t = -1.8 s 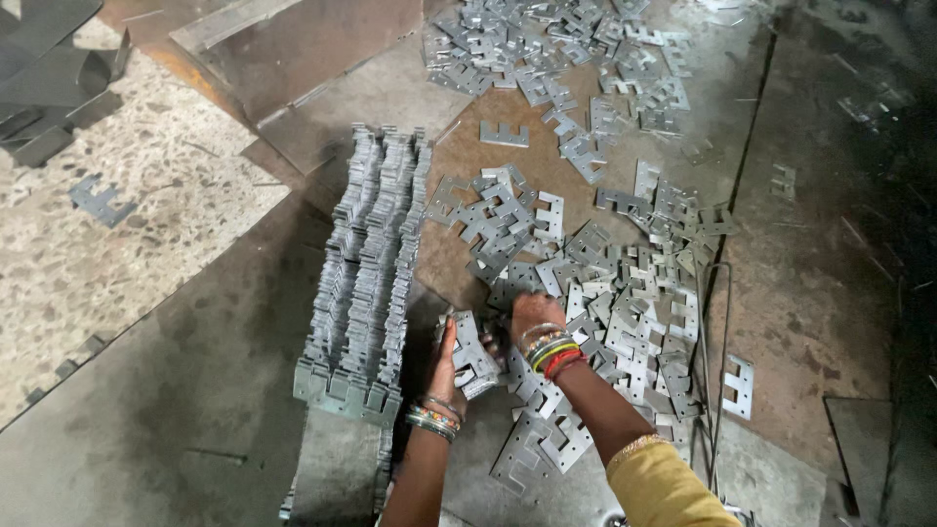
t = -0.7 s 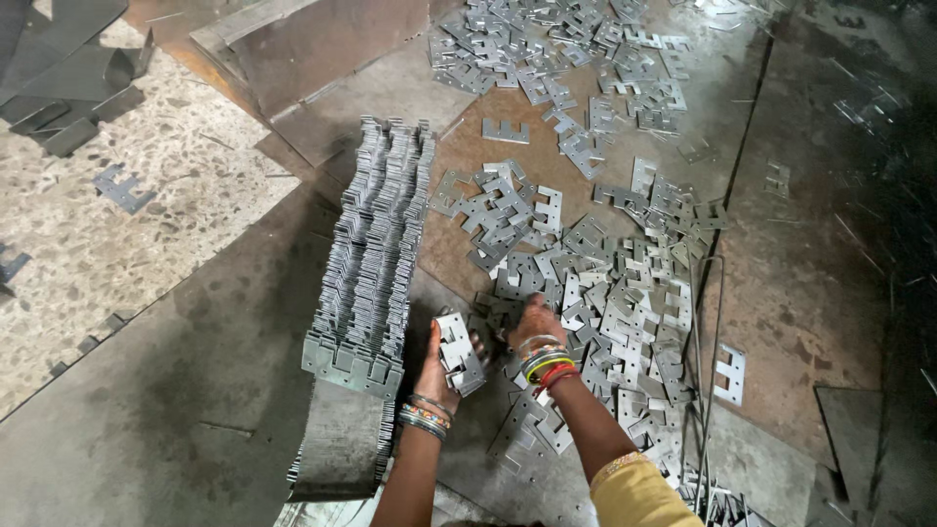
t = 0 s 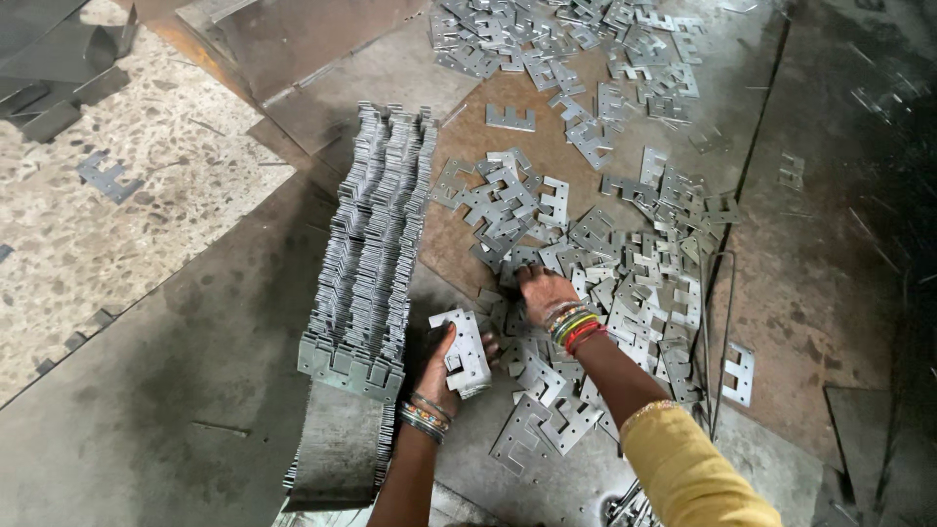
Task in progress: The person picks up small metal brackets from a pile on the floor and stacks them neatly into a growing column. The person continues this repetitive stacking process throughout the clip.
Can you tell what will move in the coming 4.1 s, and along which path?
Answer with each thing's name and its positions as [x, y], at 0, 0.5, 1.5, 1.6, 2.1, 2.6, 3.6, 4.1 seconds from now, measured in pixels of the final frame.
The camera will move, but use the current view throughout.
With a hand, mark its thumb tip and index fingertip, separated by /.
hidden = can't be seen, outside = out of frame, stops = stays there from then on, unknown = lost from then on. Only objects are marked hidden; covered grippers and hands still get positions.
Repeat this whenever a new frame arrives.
small stack of E-shaped metal plates: [464, 351] [471, 360] [461, 374] [456, 373] [451, 367] [459, 368] [491, 371] [478, 375]
left hand: [450, 326]/[477, 328] [456, 333]/[482, 338] [433, 337]/[466, 341] [427, 337]/[458, 339] [411, 336]/[454, 336] [414, 334]/[455, 337] [455, 326]/[495, 340] [474, 349]/[487, 344]
right hand: [533, 298]/[526, 273] [547, 344]/[541, 319] [506, 361]/[476, 331] [499, 351]/[475, 331] [504, 309]/[508, 312] [500, 344]/[500, 310] [545, 356]/[557, 338] [527, 376]/[551, 352]

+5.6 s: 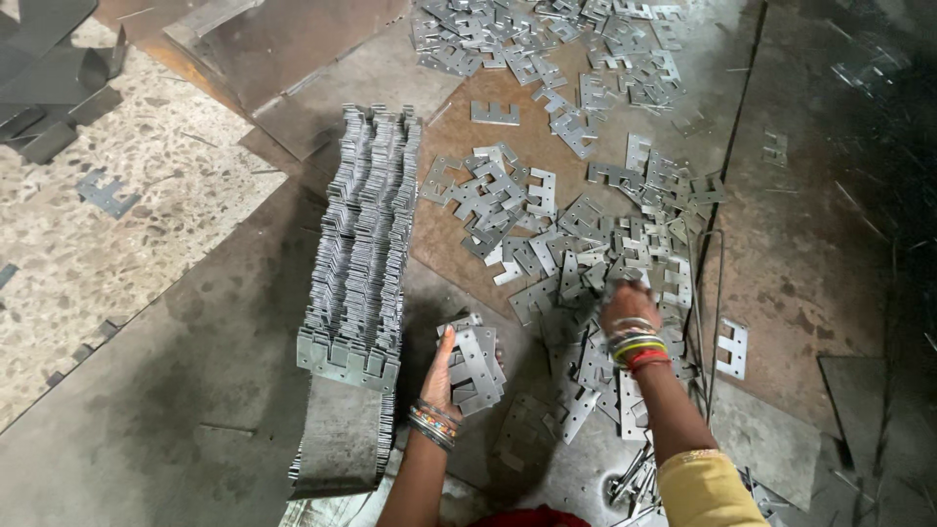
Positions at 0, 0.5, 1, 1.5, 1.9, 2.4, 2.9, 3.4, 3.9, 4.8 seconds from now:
small stack of E-shaped metal plates: [473, 366] [479, 370] [488, 371] [495, 376] [506, 371] [502, 367] [493, 362] [500, 365] [498, 363] [491, 364]
left hand: [445, 329]/[482, 337] [446, 329]/[496, 342] [475, 338]/[495, 343] [478, 335]/[508, 353] [503, 339]/[522, 348] [499, 336]/[516, 339] [471, 329]/[496, 332] [486, 335]/[509, 342] [497, 339]/[509, 339] [489, 338]/[509, 341]
right hand: [599, 308]/[616, 295] [583, 330]/[580, 312] [601, 327]/[611, 301] [574, 339]/[564, 310] [592, 362]/[602, 336] [548, 339]/[554, 322] [612, 315]/[608, 295] [598, 333]/[589, 322] [624, 284]/[607, 263] [561, 326]/[568, 312]

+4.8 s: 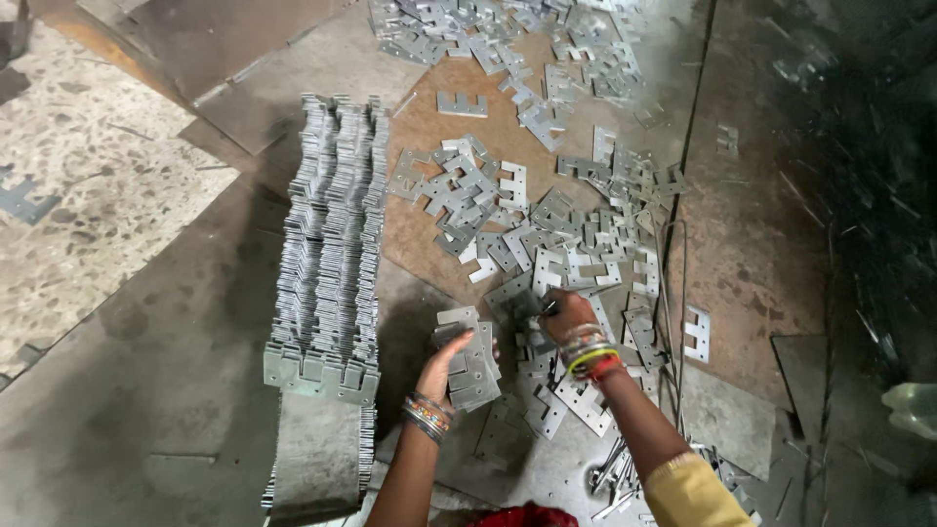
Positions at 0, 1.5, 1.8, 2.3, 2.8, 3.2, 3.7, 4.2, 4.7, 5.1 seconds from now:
small stack of E-shaped metal plates: [470, 360] [464, 369] [459, 375] [459, 380] [468, 380] [478, 374] [477, 358] [410, 408] [342, 410] [350, 361]
left hand: [467, 334]/[487, 336] [455, 340]/[474, 340] [440, 335]/[475, 346] [437, 333]/[464, 339] [460, 351]/[478, 352] [448, 339]/[461, 338] [486, 338]/[484, 315] [372, 444]/[403, 402] [306, 482]/[284, 333] [340, 398]/[276, 284]
right hand: [536, 318]/[542, 303] [558, 309]/[557, 296] [523, 300]/[507, 280] [560, 327]/[545, 309] [600, 330]/[594, 319] [519, 384]/[517, 364] [525, 380]/[522, 350] [387, 449]/[438, 374] [374, 436]/[394, 372] [366, 396]/[433, 307]

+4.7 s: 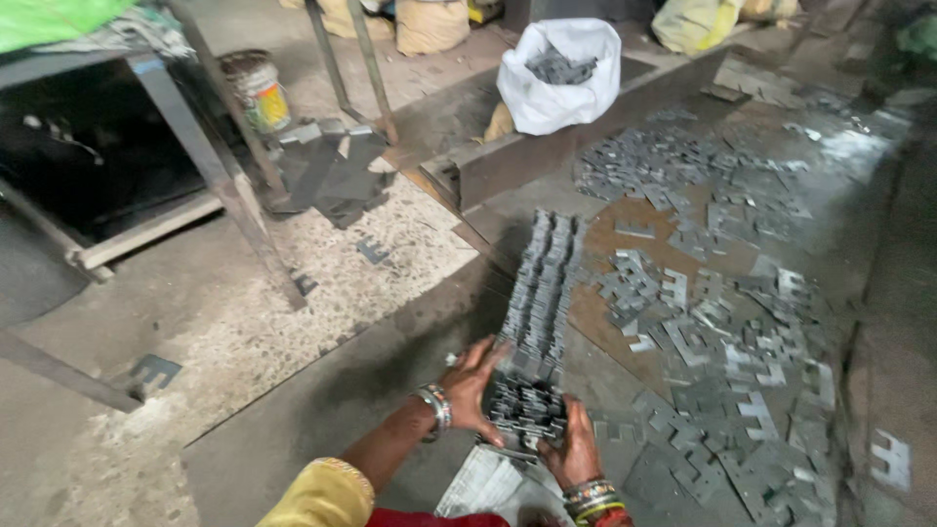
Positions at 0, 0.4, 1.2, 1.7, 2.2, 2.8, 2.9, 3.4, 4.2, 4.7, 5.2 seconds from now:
small stack of E-shaped metal plates: [526, 408] [533, 384] [527, 389] [526, 390] hidden hidden hidden hidden hidden hidden hidden
small stack of E-shaped metal plates: hidden hidden hidden hidden hidden hidden [646, 437] [645, 460] [655, 450] [655, 453] [640, 449]
left hand: [497, 447]/[505, 342] [523, 406]/[498, 323] [520, 411]/[497, 329] [523, 411]/[496, 330] [636, 442]/[636, 400] [628, 444]/[631, 443] [636, 445]/[637, 429] [641, 463]/[639, 451] [668, 440]/[668, 435] [654, 416]/[673, 435] [622, 396]/[648, 428]
right hand: [541, 445]/[563, 397] [539, 416]/[596, 360] [535, 425]/[593, 368] [527, 424]/[576, 364] [737, 420]/[752, 404] [675, 452]/[682, 424] [675, 450]/[684, 421] [793, 462]/[792, 449] [767, 507]/[769, 495] [721, 472]/[764, 479] [690, 476]/[694, 446]

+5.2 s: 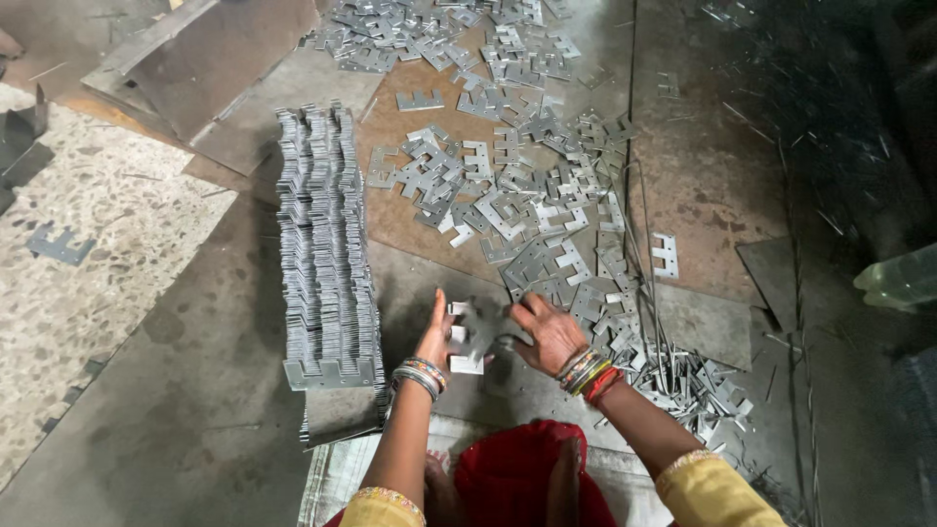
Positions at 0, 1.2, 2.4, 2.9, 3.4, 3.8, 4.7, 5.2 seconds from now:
small stack of E-shaped metal plates: [468, 338] [477, 322] [441, 328] [444, 332] [429, 310] [413, 308] [465, 318] [482, 321]
long bent metal rod: [641, 266] [641, 266] [647, 254] [628, 184] [561, 222] [449, 163] [619, 257] [619, 257]
left hand: [436, 297]/[472, 313] [484, 316]/[482, 304] [451, 321]/[446, 314] [449, 329]/[443, 321] [440, 309]/[429, 298] [424, 308]/[400, 306] [471, 309]/[470, 301] [454, 291]/[486, 306]
right hand: [515, 345]/[512, 316] [567, 324]/[570, 303] [655, 300]/[668, 300] [616, 227]/[629, 214] [613, 290]/[602, 257] [499, 207]/[488, 192] [574, 288]/[584, 274] [543, 289]/[521, 269]

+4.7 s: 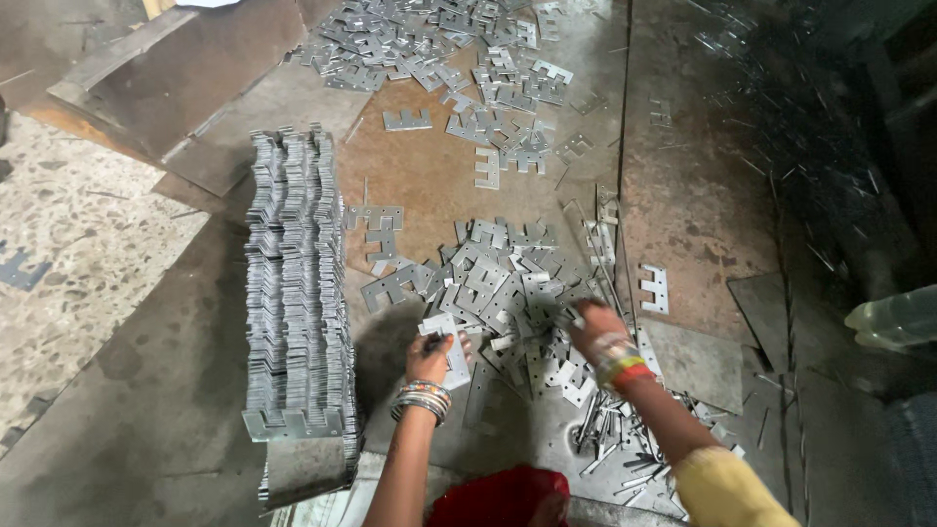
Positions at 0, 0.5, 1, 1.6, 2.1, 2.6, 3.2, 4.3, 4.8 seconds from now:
left hand: [452, 338]/[452, 330] [434, 322]/[468, 337] [430, 325]/[451, 324] [423, 329]/[444, 329] [427, 327]/[443, 323] [413, 323]/[425, 320] [417, 323]/[457, 334] [402, 323]/[444, 331] [408, 324]/[438, 328]
right hand: [560, 321]/[571, 306] [527, 323]/[505, 301] [523, 296]/[501, 293] [492, 305]/[480, 290] [487, 271]/[492, 247] [487, 282]/[480, 266] [525, 306]/[510, 278] [498, 303]/[494, 287] [507, 285]/[485, 277]

